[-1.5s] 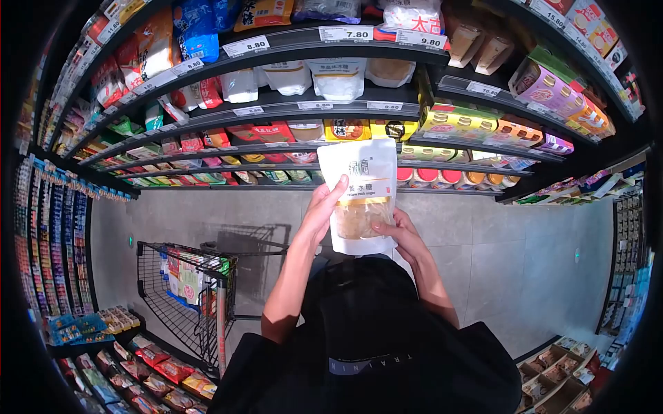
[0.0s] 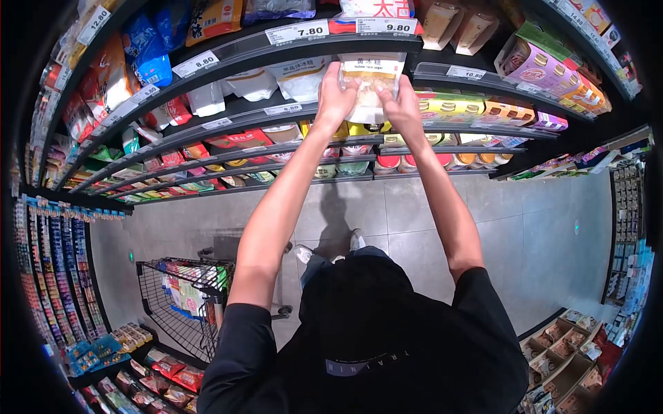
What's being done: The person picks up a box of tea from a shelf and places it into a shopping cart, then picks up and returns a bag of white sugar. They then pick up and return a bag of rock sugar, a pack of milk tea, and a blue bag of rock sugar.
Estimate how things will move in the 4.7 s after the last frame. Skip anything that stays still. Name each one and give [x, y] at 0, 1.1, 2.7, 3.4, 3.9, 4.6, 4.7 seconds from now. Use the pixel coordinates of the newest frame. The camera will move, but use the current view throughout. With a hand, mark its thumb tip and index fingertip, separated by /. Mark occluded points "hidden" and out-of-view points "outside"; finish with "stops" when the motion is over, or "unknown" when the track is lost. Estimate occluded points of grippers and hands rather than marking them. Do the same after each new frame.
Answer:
white pouch of yellow rock sugar: [369, 83] [362, 74] stops
black wire shopping cart: [186, 305] [186, 305] hidden hidden hidden [199, 313] [196, 313]

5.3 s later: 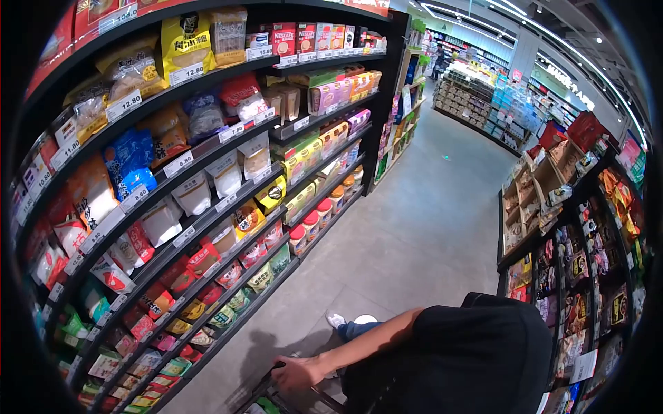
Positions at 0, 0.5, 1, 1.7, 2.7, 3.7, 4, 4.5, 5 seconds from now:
pale green milk tea multipack: hidden hidden hidden hidden [257, 386] [276, 304] [276, 275] [280, 266] [294, 271]
black wire shopping cart: [278, 400] [276, 401] [281, 397] [277, 386] outside stops
left hand: [246, 348]/[235, 344] [247, 350]/[234, 346] [252, 347]/[238, 342] [257, 349]/[240, 345] [243, 373]/[225, 371] [202, 292]/[211, 287] [239, 294]/[242, 285] [266, 284]/[256, 277] [289, 296]/[288, 288]
right hand: [297, 392]/[293, 391] [296, 391]/[293, 390] [294, 391]/[292, 391] [291, 393]/[285, 389] [240, 349]/[235, 371] [309, 295]/[287, 296] [309, 274]/[291, 267] [315, 262]/[293, 252] [325, 259]/[298, 245]

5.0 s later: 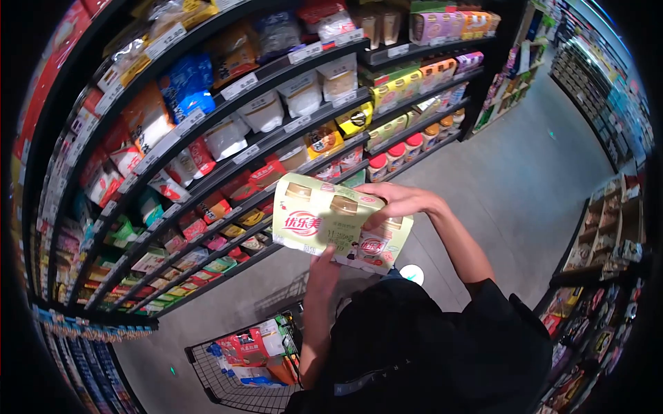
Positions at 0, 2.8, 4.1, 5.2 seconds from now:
pale green milk tea multipack: [340, 224] [483, 109] [466, 116] [461, 112]
black wire shopping cart: [252, 362] [477, 153] [487, 135] [487, 135]
left hand: [328, 247]/[332, 235] [451, 159]/[437, 158] [457, 121]/[450, 119] [452, 118]/[445, 118]
right hand: [372, 227]/[351, 200] [497, 108]/[478, 107] [485, 90]/[464, 95] [486, 108]/[476, 105]

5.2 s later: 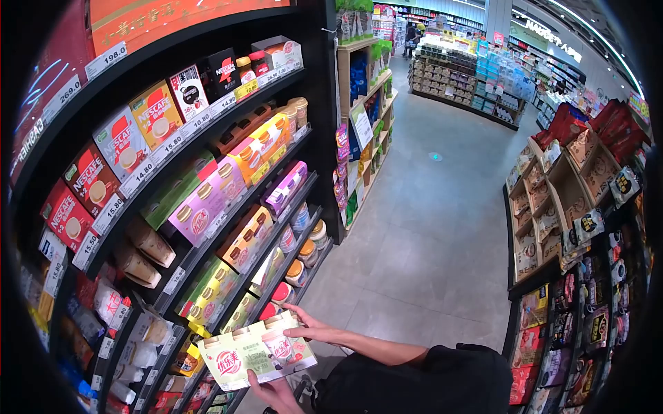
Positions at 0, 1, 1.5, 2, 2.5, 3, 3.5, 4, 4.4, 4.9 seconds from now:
pale green milk tea multipack: [258, 351] [257, 344] [261, 347] [262, 345] [261, 345] [261, 346] [262, 345] [259, 340] [276, 338] [280, 339]
right hand: [285, 333]/[284, 307] [285, 325]/[281, 303] [288, 327]/[285, 305] [290, 326]/[287, 303] [289, 326]/[287, 304] [289, 325]/[286, 305] [288, 325]/[287, 303] [292, 288]/[283, 284] [284, 312]/[268, 312] [293, 326]/[268, 316]

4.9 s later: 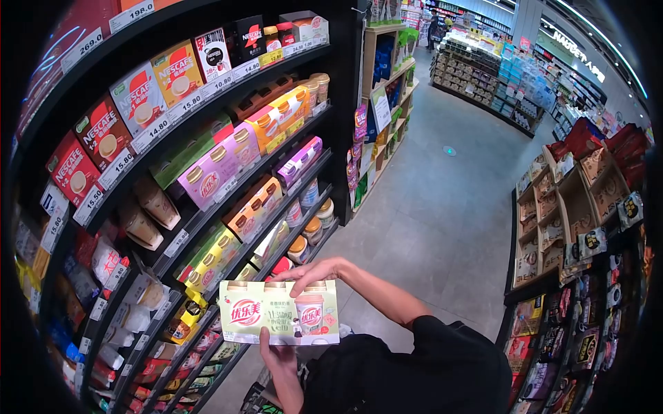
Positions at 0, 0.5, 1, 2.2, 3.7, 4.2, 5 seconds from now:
pale green milk tea multipack: [279, 312] [280, 312] [283, 309] [277, 311] [246, 291] [235, 282] [236, 282]
left hand: [262, 329]/[266, 317] [263, 329]/[266, 318] [276, 334]/[272, 319] [284, 337]/[277, 320] [244, 308]/[245, 304] [226, 291]/[228, 288] [233, 309]/[234, 308]
right hand: [294, 298]/[269, 286] [295, 298]/[271, 287] [296, 294]/[272, 286] [277, 278]/[270, 284] [267, 281]/[270, 273] [249, 264]/[250, 265] [246, 266]/[242, 277]

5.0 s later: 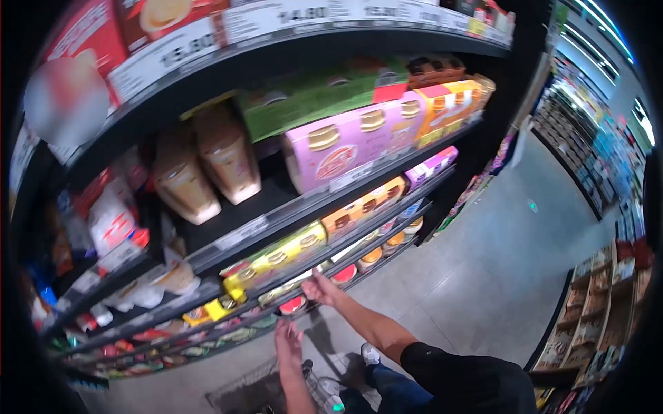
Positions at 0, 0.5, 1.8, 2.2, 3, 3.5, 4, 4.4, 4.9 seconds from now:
left hand: [281, 322]/[281, 317] outside outside outside outside unknown
right hand: [314, 269]/[304, 281] [305, 272]/[300, 283] [330, 385]/[324, 380] outside outside outside outside outside outside

